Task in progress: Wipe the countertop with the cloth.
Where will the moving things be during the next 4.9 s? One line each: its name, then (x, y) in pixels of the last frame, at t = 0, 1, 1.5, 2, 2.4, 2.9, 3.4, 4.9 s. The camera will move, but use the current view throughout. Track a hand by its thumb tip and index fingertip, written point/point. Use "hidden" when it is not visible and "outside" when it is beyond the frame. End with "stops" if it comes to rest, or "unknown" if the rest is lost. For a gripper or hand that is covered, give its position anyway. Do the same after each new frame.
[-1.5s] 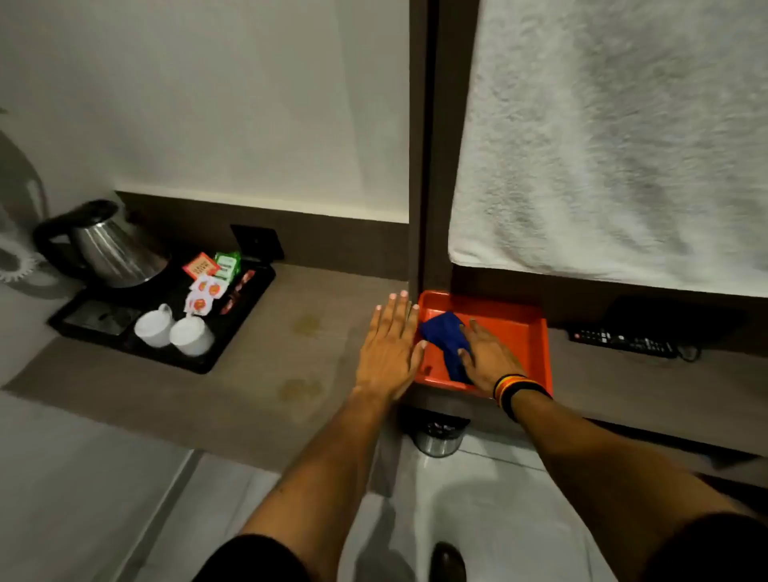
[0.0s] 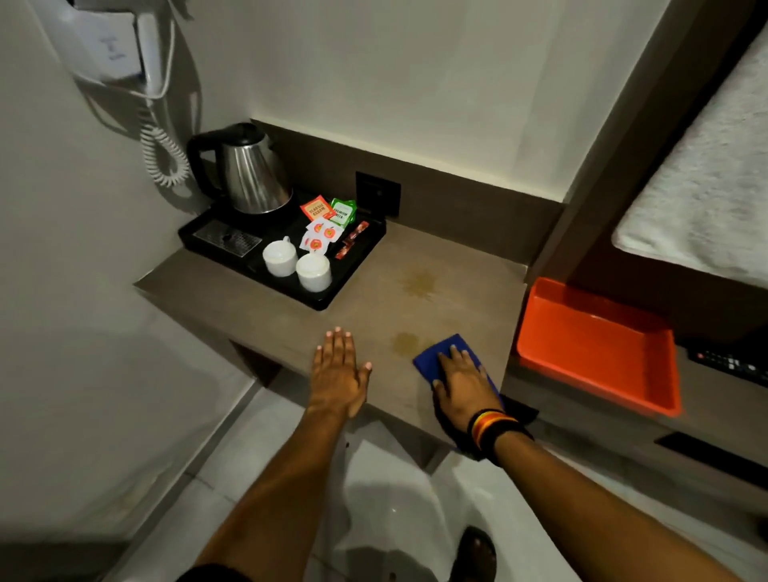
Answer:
blue cloth: (452, 367) (415, 346) (419, 338) (437, 315) (467, 299) (441, 281) (455, 297) (405, 382)
left hand: (367, 361)/(345, 332) (357, 372)/(336, 343) (353, 369)/(335, 338) (357, 359)/(345, 333) (359, 350)/(348, 320) (358, 345)/(348, 315) (360, 346)/(350, 318) (337, 351)/(324, 322)
right hand: (441, 381)/(442, 351) (388, 337)/(384, 316) (393, 331)/(388, 308) (412, 305)/(408, 286) (444, 282)/(444, 269) (420, 263)/(422, 252) (433, 284)/(430, 268) (375, 385)/(363, 359)

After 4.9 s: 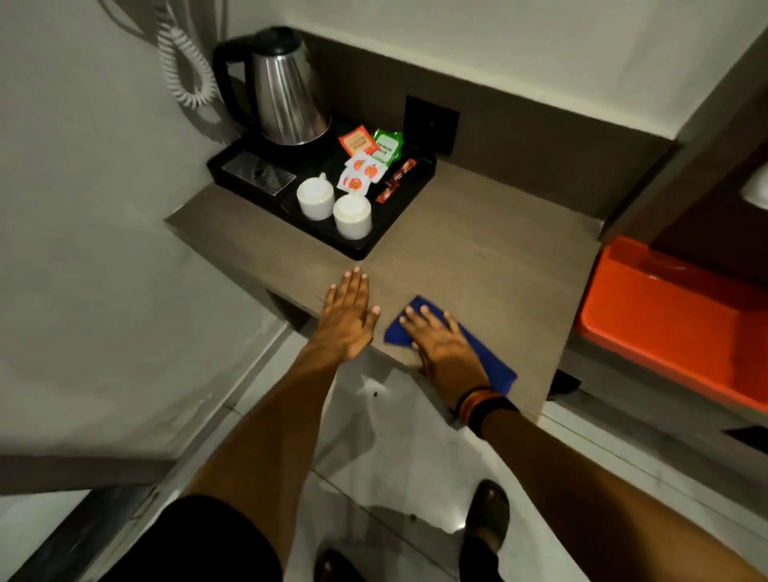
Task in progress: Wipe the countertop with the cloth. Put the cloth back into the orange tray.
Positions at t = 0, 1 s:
blue cloth: (451, 344) (635, 281)
left hand: (377, 305)/(363, 272) (590, 275)/(574, 239)
right hand: (417, 345)/(405, 316) (638, 293)/(647, 272)

